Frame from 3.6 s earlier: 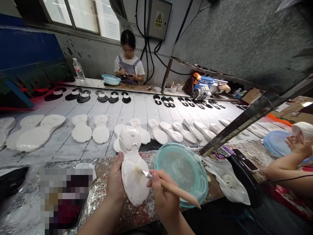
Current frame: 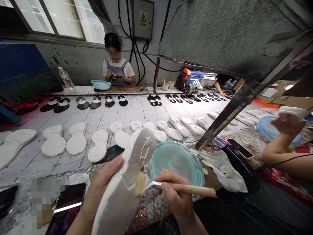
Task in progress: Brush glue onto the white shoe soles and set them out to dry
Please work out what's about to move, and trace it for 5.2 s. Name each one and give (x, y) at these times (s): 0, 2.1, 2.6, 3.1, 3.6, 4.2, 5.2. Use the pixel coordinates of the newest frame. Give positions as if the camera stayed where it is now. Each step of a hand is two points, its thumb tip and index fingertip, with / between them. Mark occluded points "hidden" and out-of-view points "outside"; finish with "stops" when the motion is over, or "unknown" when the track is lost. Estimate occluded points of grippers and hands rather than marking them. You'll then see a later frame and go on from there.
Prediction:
wooden-handled glue brush: (174, 187) hidden hidden (199, 183) (185, 173) (180, 172) (182, 202)
white shoe sole: (125, 183) hidden (59, 138) (65, 138) stops
white shoe sole: (98, 146) (98, 146) (98, 146) (84, 150) (89, 188) (131, 171) (129, 161)

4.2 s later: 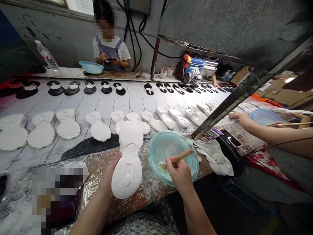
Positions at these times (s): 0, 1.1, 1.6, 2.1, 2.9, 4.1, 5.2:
wooden-handled glue brush: (176, 159) (179, 186) (156, 203) (130, 213) (182, 186) (161, 202) (171, 156)
white shoe sole: (129, 159) (127, 150) (114, 140) (120, 146) (130, 157) (126, 160) (127, 161)
left hand: (123, 154)/(135, 152) (121, 144)/(136, 142) (115, 149)/(120, 146) unknown
right hand: (164, 159)/(165, 163) (158, 179)/(154, 177) (143, 189)/(138, 184) (134, 217)/(123, 207) (161, 171)/(155, 167) (141, 191)/(133, 187) (160, 157)/(152, 162)

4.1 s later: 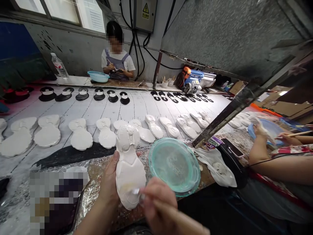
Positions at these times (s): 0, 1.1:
wooden-handled glue brush: (164, 209) (174, 163)
left hand: (122, 151)/(138, 153) (128, 149)/(134, 144)
right hand: (144, 197)/(136, 192) (162, 164)/(155, 168)

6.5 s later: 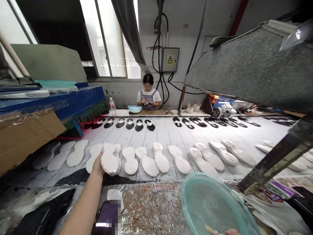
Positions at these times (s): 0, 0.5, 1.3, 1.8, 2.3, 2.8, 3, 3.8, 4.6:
wooden-handled glue brush: hidden hidden outside outside outside outside outside (250, 230) outside
white shoe sole: (111, 159) (99, 154) (106, 158) (106, 158) (106, 158) (106, 158) (106, 158) (106, 158) hidden
white shoe sole: (130, 160) (130, 160) (130, 160) (126, 155) (126, 155) (142, 147) (137, 143) hidden (170, 173)
left hand: (105, 152)/(113, 151) (95, 148)/(101, 150) (137, 159)/(131, 156) (131, 165)/(128, 160) (127, 155)/(123, 155) (143, 145)/(143, 146) (139, 142)/(138, 143) unknown

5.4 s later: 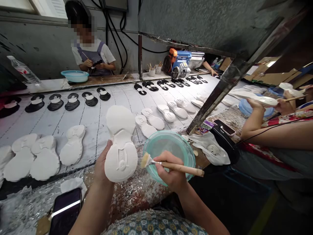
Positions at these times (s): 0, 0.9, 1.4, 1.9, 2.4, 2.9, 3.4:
wooden-handled glue brush: (172, 166) (154, 214) (168, 195) (169, 176) (164, 161) (150, 173) (153, 163)
white shoe sole: (121, 144) (104, 139) (115, 145) (114, 156) (112, 166) (117, 158) (123, 150)
left hand: (111, 143)/(125, 138) (98, 155)/(111, 144) (104, 143)/(118, 139) unknown
right hand: (154, 169)/(151, 167) (134, 210)/(126, 199) (148, 187)/(141, 183) (149, 166)/(143, 164) (158, 161)/(162, 168) (140, 169)/(136, 169) (139, 171)/(132, 171)

